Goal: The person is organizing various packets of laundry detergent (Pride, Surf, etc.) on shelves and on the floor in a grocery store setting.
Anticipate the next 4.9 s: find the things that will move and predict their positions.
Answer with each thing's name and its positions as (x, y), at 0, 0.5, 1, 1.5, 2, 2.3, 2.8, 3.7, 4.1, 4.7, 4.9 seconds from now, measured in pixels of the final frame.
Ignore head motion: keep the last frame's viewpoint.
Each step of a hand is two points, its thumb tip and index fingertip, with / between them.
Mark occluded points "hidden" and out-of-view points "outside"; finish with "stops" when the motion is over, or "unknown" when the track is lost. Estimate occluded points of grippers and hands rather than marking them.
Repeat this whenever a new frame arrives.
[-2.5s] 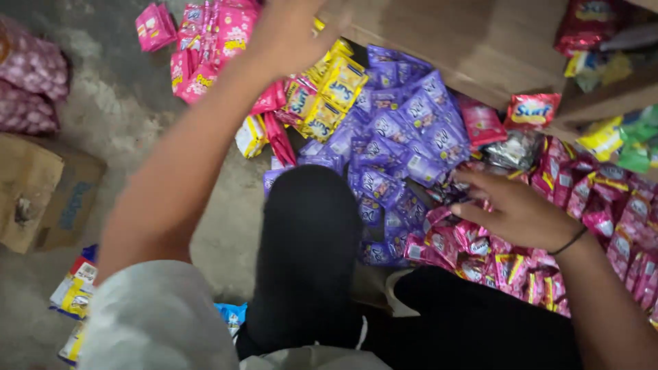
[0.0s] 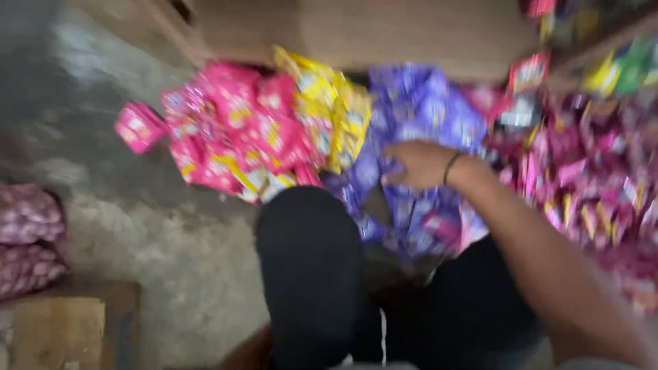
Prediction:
pink Pride detergent sachet bundle: (276, 134) (276, 134) (276, 134) (276, 134) (276, 134) (300, 164) (306, 145) (326, 82) stops
right hand: (383, 183)/(379, 156) (372, 200)/(361, 171) (350, 171)/(343, 149) (346, 185)/(340, 163) (332, 209)/(328, 180) (321, 209)/(318, 183) (309, 185)/(301, 161) (338, 89)/(340, 80) (339, 91)/(341, 76) (352, 86)/(334, 64) (361, 69)/(360, 38)

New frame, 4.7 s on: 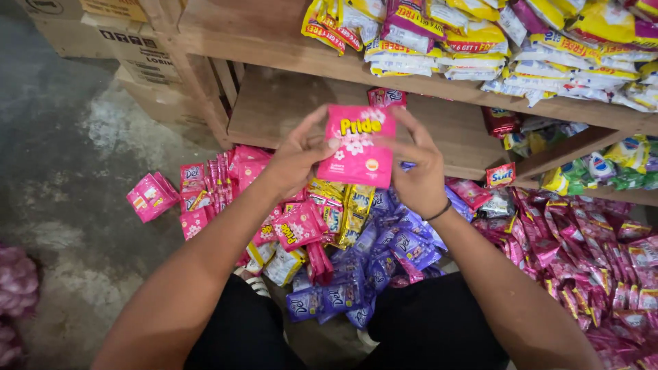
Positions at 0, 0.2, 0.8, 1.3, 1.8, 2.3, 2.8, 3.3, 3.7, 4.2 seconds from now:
pink Pride detergent sachet bundle: (358, 145) (355, 148) (355, 147) (353, 151) (364, 159) (359, 165) (363, 167) (365, 176) (380, 157) (376, 160)
left hand: (333, 145)/(329, 110) (337, 152)/(329, 107) (346, 155)/(329, 123) (329, 137)/(335, 133) (337, 131)/(335, 144) (345, 137)/(336, 142) (346, 135)/(340, 136) (360, 170)/(351, 158) (365, 132)/(364, 134) (366, 138)/(361, 142)
right hand: (384, 156)/(375, 137) (391, 143)/(391, 117) (379, 164)/(384, 146) (368, 169)/(366, 151) (402, 132)/(388, 145) (388, 134)/(376, 152) (389, 137)/(380, 152) (383, 145)/(380, 146) (409, 129)/(390, 139) (404, 128)/(392, 151)

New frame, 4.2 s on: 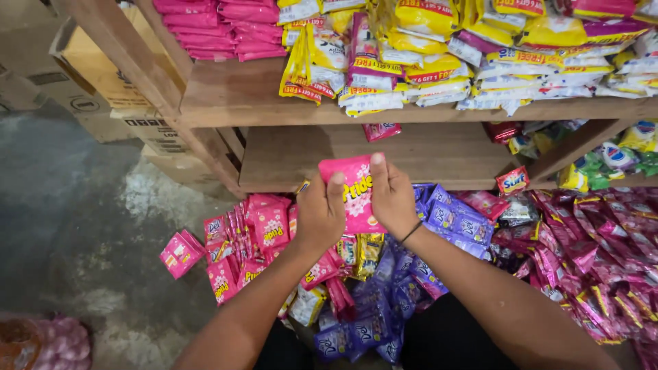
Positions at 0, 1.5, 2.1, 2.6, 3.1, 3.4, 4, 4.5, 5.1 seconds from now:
pink Pride detergent sachet bundle: (353, 193) (190, 98) (190, 98) hidden hidden hidden hidden hidden hidden
pink Pride detergent sachet strip: (321, 269) (321, 269) (321, 269) (309, 261) (322, 261) (324, 214) (322, 187) (339, 192) (321, 216)
left hand: (336, 175)/(337, 179) (270, 236)/(258, 226) (288, 235)/(282, 231) (290, 244)/(281, 240) (301, 245)/(292, 236) (312, 193)/(319, 200) (315, 188)/(319, 177) (341, 223)/(337, 193) (326, 214)/(332, 204)
right hand: (376, 158)/(373, 181) (224, 138)/(207, 98) unknown

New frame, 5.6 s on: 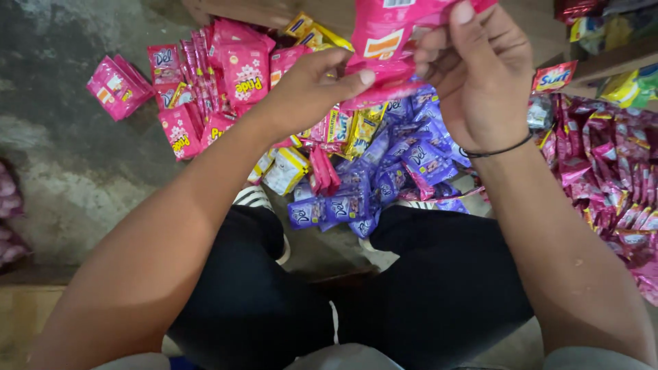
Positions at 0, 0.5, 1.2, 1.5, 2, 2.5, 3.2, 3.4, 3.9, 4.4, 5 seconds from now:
pink Pride detergent sachet strip: (401, 43) (400, 29) (415, 33) (394, 52) (388, 69) (361, 116) (353, 90) (353, 96) (374, 106) (402, 53) (373, 100)
left hand: (371, 80)/(372, 70) (371, 67)/(369, 59) (370, 71)/(374, 67) (361, 66)/(355, 67) (334, 81)/(326, 78) (345, 103)/(341, 98) (354, 95)/(355, 82) (355, 87)/(365, 60) (358, 94)/(372, 53) (304, 56)/(298, 50) (376, 68)/(400, 86)
right hand: (472, 9)/(453, 31) (458, 17)/(446, 29) (434, 28)/(430, 18) (443, 29)/(442, 28) (417, 46)/(420, 45) (374, 107)/(378, 85) (377, 83)/(384, 67) (375, 85)/(364, 65) (379, 99)/(390, 67) (430, 58)/(458, 42) (361, 109)/(389, 50)

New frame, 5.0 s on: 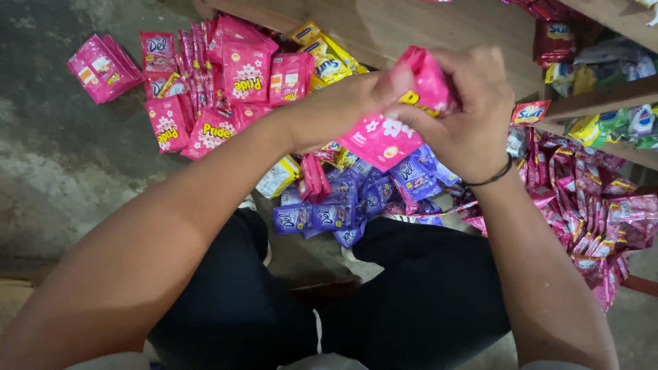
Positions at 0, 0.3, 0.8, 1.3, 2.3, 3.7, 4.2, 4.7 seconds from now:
pink Pride detergent sachet strip: (399, 111) (409, 108) (412, 111) (393, 90) (400, 54) outside hidden hidden
pink Pride sachet stack with barcode: (291, 78) (291, 78) (291, 78) (291, 78) (291, 78) hidden hidden (318, 78)
left hand: (402, 81)/(416, 100) (398, 142)/(410, 94) (412, 122)/(405, 98) (390, 53)/(391, 66) (398, 59)/(391, 33) outside (305, 42)/(310, 18) (325, 106)/(327, 96)
right hand: (383, 117)/(420, 65) (422, 87)/(437, 68) (438, 73)/(437, 86) (448, 66)/(439, 56) (423, 65)/(424, 44) outside unknown

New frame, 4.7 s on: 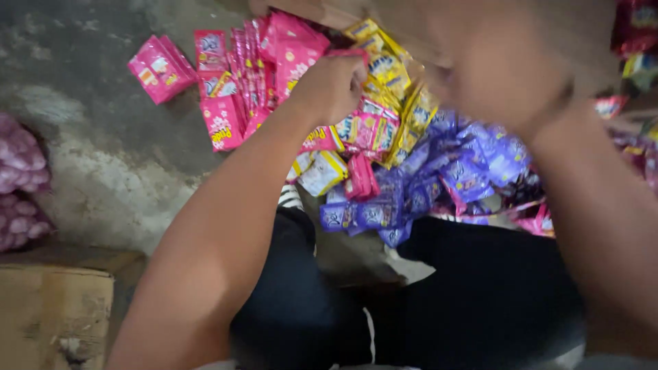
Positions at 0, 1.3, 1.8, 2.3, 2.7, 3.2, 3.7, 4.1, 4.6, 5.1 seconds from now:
pink Pride sachet stack with barcode: (350, 62) (474, 137) (482, 90) (465, 81) (471, 73) (470, 50) (428, 98) (486, 57) outside (597, 96)
left hand: (356, 90)/(358, 80) (440, 151)/(443, 106) (470, 93)/(438, 36) (464, 86)/(440, 19) (460, 64)/(422, 12) (430, 8)/(419, 6) (435, 57)/(403, 42) (506, 31)/(493, 7) outside outside

